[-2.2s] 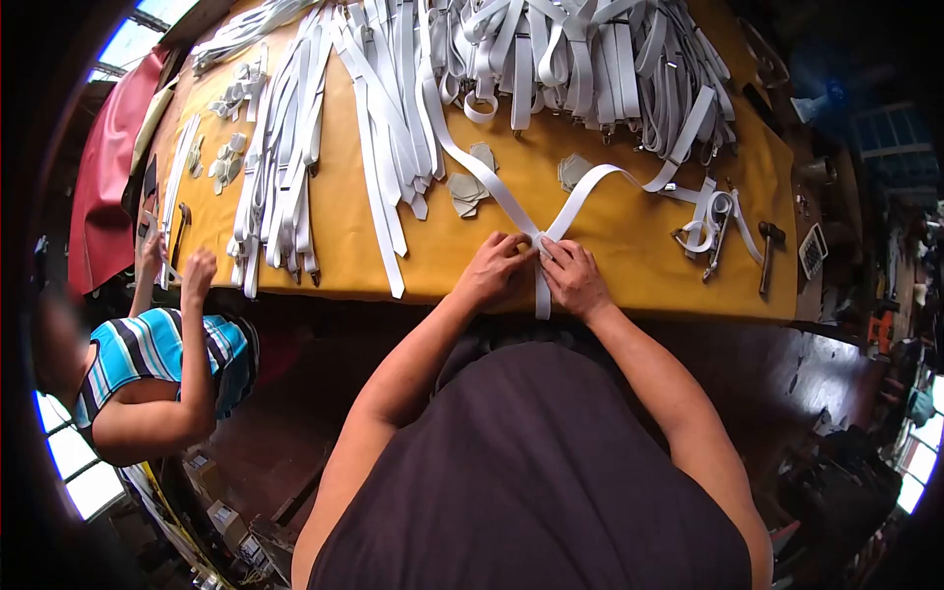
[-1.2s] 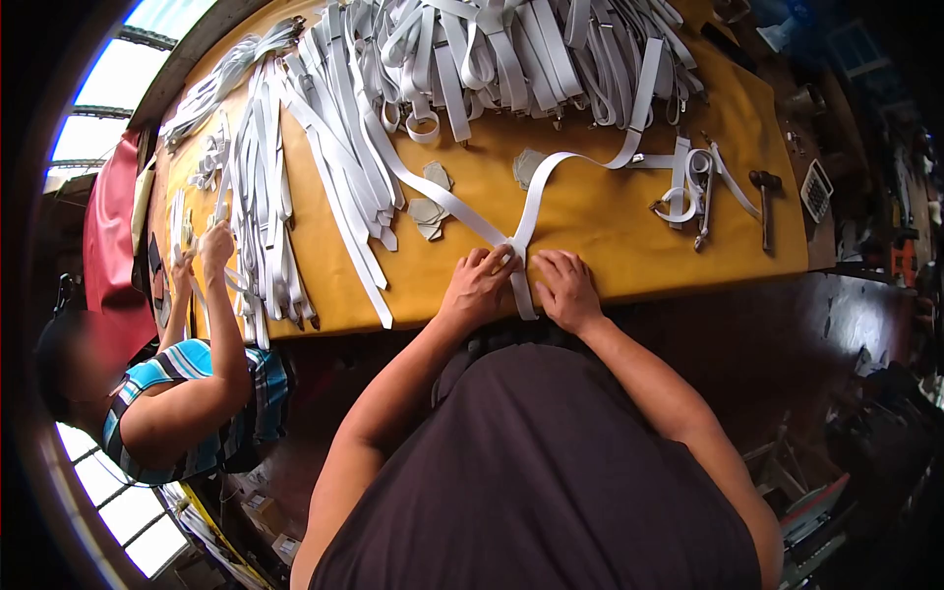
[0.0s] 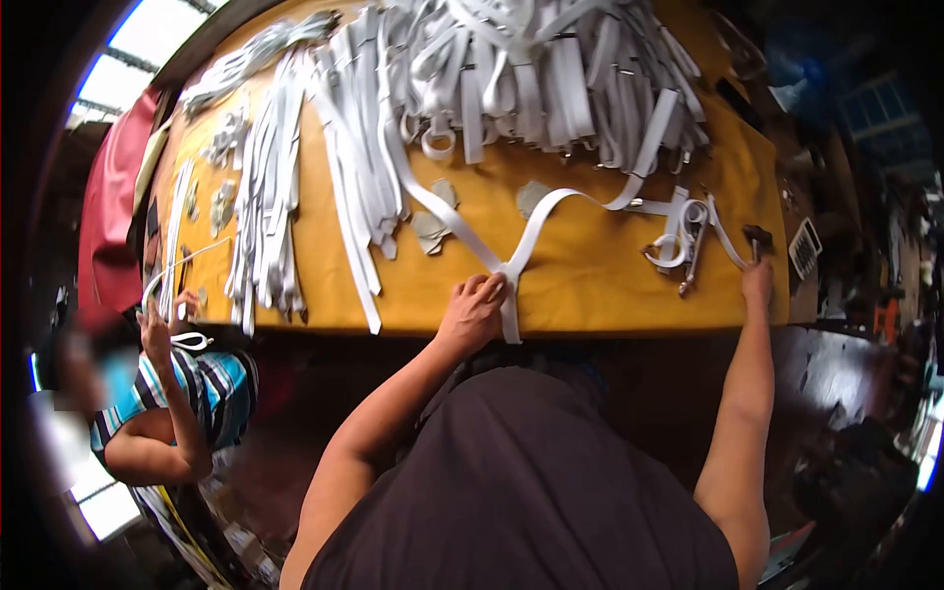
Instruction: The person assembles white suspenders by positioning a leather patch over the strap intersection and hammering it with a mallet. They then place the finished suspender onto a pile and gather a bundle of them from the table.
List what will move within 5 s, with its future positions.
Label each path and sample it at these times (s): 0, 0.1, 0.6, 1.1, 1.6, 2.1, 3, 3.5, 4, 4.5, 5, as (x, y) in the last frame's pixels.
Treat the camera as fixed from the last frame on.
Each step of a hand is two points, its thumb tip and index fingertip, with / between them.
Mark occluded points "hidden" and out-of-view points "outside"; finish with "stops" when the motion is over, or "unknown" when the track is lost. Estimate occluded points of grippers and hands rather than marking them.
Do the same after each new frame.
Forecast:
dark mallet: (757, 245) (768, 247) (521, 263) (509, 265) (511, 261) (525, 282) (531, 289) (535, 295) (523, 293) (511, 298) (488, 311)
white Y-shaped suspenders with leather patch: (509, 273) (507, 273) (503, 270) (500, 274) (504, 272) (501, 274) (502, 275) (501, 275) (489, 295) (485, 308) (479, 314)
left hand: (494, 313)/(508, 286) (494, 314)/(508, 285) (501, 316)/(502, 283) (503, 318)/(502, 284) (503, 317)/(502, 285) (495, 313)/(500, 285) (492, 308)/(498, 284) (493, 310)/(499, 287) (497, 321)/(496, 300) (484, 340)/(483, 322) (479, 339)/(478, 323)
right hand: (751, 257)/(758, 259) (757, 257)/(757, 264) (526, 290)/(541, 287) (521, 287)/(536, 286) (519, 285)/(535, 286) (537, 306)/(551, 306) (541, 311)/(555, 311) (542, 316)/(555, 315) (528, 316)/(541, 315) (522, 318)/(537, 317) (507, 329)/(520, 324)

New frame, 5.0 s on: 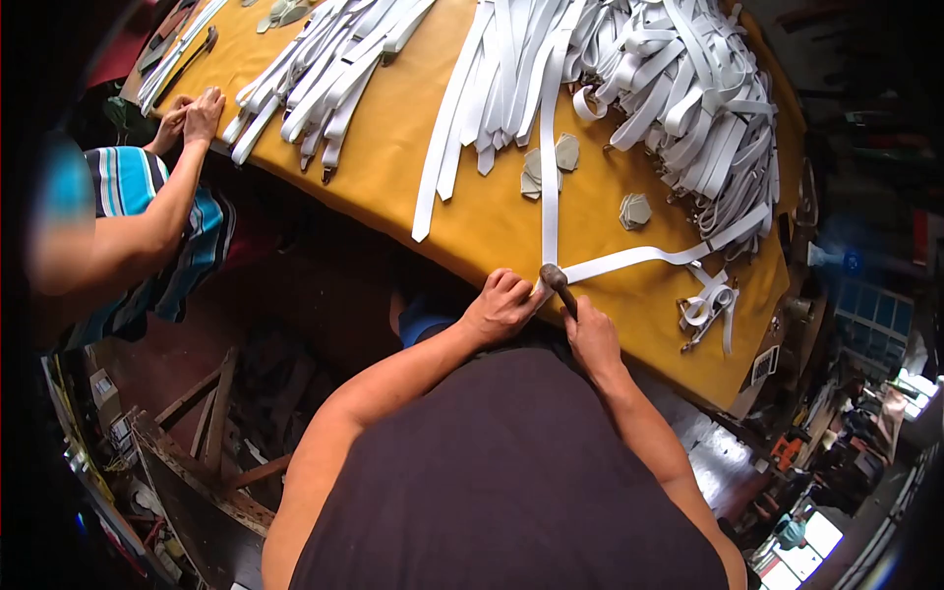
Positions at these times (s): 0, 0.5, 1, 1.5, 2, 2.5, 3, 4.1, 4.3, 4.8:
dark mallet: (559, 285) (554, 287) (559, 290) (550, 290) (556, 295) (580, 283) (583, 284) (658, 307) stops
left hand: (530, 305)/(544, 290) (529, 310)/(541, 293) (528, 313)/(537, 296) (529, 313)/(530, 296) (528, 317)/(532, 303) (526, 311)/(535, 300) (549, 307)/(549, 285) (554, 299)/(567, 270) (551, 300)/(562, 266) (552, 296)/(560, 266)
right hand: (564, 310)/(578, 311) (561, 314)/(574, 314) (562, 315)/(577, 317) (561, 312)/(575, 312) (562, 321)/(575, 321) (577, 306)/(588, 311) (582, 305)/(591, 311) (650, 327)/(666, 317) (585, 321)/(595, 299) (558, 298)/(564, 271)

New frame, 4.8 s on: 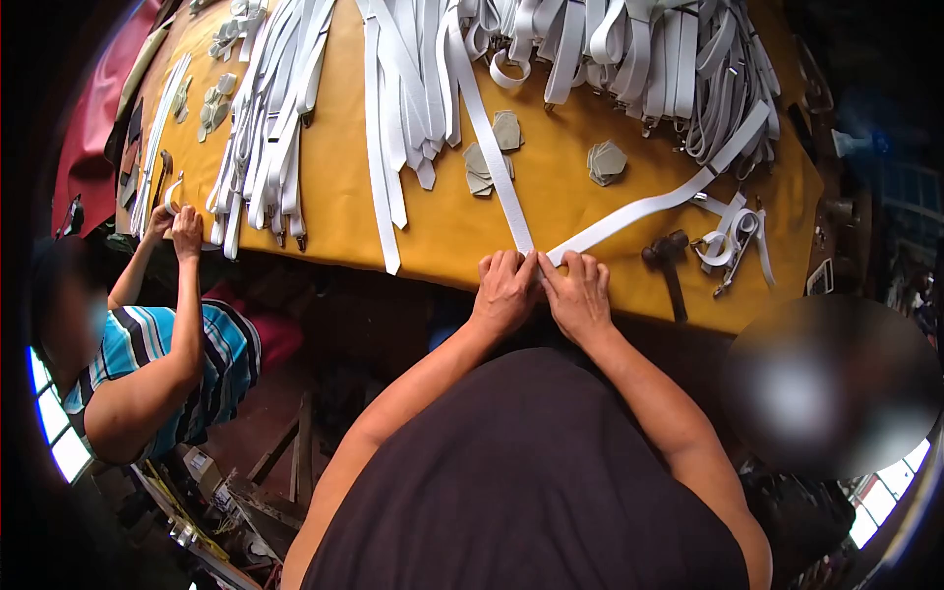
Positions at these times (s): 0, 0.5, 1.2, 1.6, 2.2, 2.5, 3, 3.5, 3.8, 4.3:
white Y-shaped suspenders with leather patch: (538, 261) (540, 262) (536, 270) (535, 270) (584, 256) (620, 250) (658, 240) (638, 245) (620, 258) (601, 282)
left hand: (539, 284)/(535, 253) (536, 287)/(536, 255) (532, 299)/(527, 271) (530, 294)/(522, 260) (577, 277)/(588, 274) (611, 266)/(621, 270) (645, 260)/(654, 267) (628, 267)/(641, 275) (611, 281)/(624, 273) (593, 294)/(609, 274)
right hand: (546, 285)/(542, 257) (544, 290)/(542, 259) (549, 297)/(549, 268) (593, 251)/(598, 242) (606, 253)/(591, 274) (632, 268)/(623, 268) (676, 262)/(661, 263) (771, 392)/(763, 368) outside (628, 312)/(639, 313)

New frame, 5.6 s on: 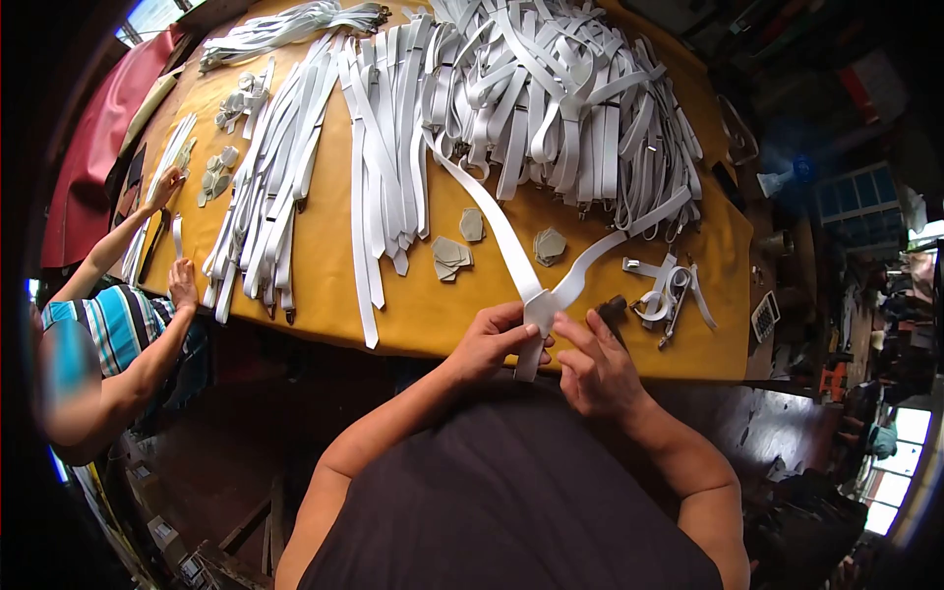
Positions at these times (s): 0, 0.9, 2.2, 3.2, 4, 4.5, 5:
white Y-shaped suspenders with leather patch: (541, 310) (585, 291) (586, 308) (601, 336) (565, 326) (575, 344) (566, 351)
left hand: (534, 327)/(549, 317) (557, 321)/(568, 315) (545, 314)/(551, 323) (561, 340)/(567, 332) (552, 322)/(561, 307) (547, 333)/(559, 315) (549, 333)/(555, 326)
right hand: (566, 363)/(564, 350) (549, 348)/(555, 324) (561, 378)/(562, 350) (583, 300)/(570, 314) (552, 345)/(559, 320) (542, 372)/(539, 349) (565, 317)/(540, 317)

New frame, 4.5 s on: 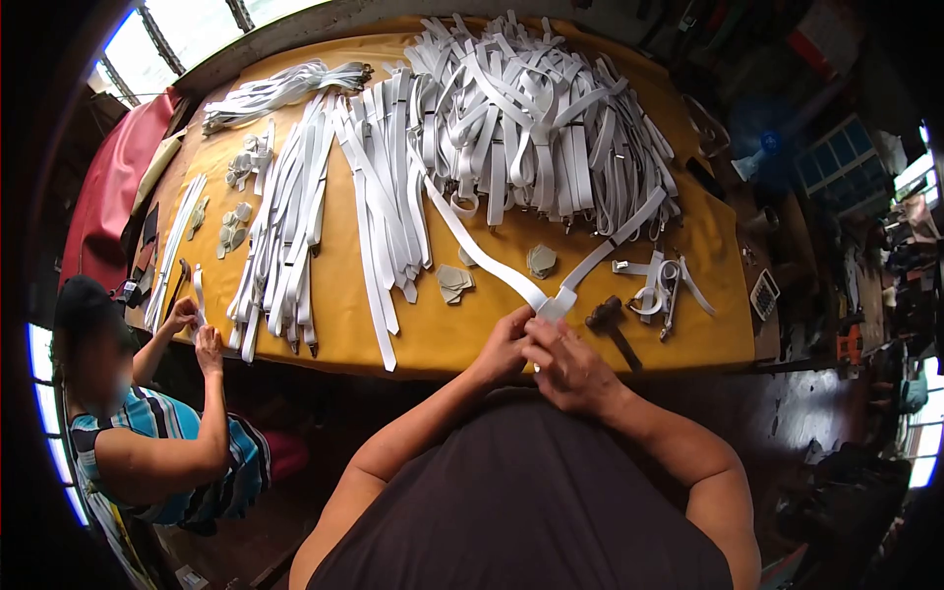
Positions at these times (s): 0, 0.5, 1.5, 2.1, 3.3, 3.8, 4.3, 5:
white Y-shaped suspenders with leather patch: (550, 311) (548, 313) outside (542, 103) (532, 99) stops
white strap with pointed end: (366, 265) (366, 265) (366, 265) (366, 265) (366, 265) (366, 265) (369, 266) (398, 262)
left hand: (543, 329)/(552, 312) (542, 327)/(549, 321) (466, 316)/(458, 308) (466, 317)/(460, 315) (524, 315)/(522, 315) (491, 313)/(487, 312) (374, 312)/(365, 311) (465, 384)/(465, 380)
right hand: (542, 363)/(533, 338) (556, 311)/(534, 316) unknown

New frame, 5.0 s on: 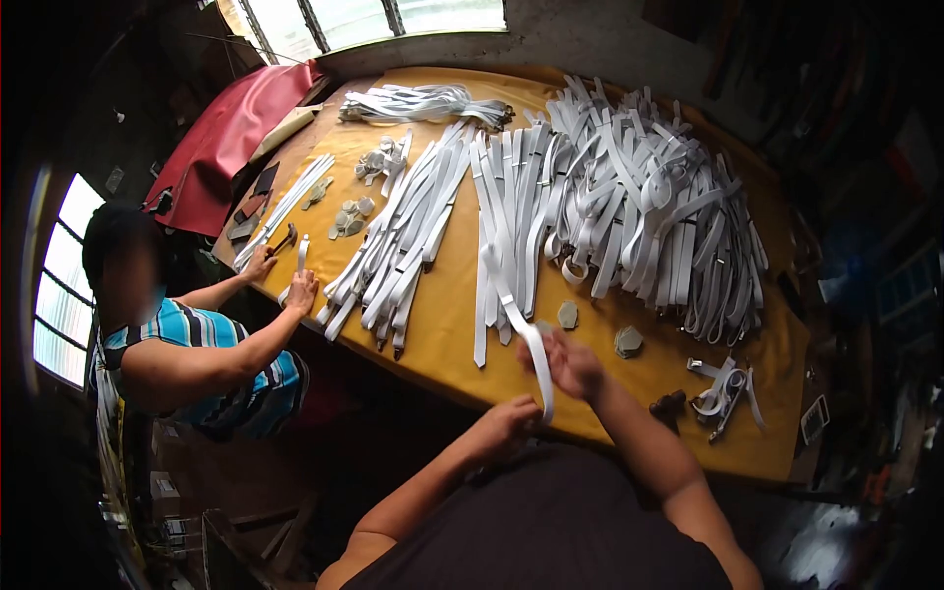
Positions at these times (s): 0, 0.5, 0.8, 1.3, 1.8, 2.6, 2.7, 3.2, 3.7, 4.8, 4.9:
white strap with pointed end: (510, 307) (522, 317) (537, 312) (489, 260) (525, 266) (532, 283) stops
white strap with metal adjuster: hidden hidden hidden hidden (717, 296) (724, 332) (699, 356) (671, 456) (661, 427) (671, 360) (675, 354)
left hand: (533, 429)/(535, 425) (465, 487)/(476, 477) (461, 501)/(473, 492) (491, 405)/(494, 402) (548, 345)/(540, 337) (606, 369)/(611, 332) (658, 409)/(690, 371) (609, 449)/(605, 435) (572, 431)/(563, 431) (618, 402)/(616, 401) (616, 413)/(608, 409)
right hand: (549, 333)/(525, 336) (528, 274)/(533, 265) (551, 254)/(552, 238) (530, 112)/(546, 102) (704, 315)/(714, 313) (722, 411)/(732, 397) (709, 446)/(716, 428) (744, 481)/(749, 467) (755, 423)/(754, 412) (655, 353)/(663, 347) (635, 351)/(650, 344)

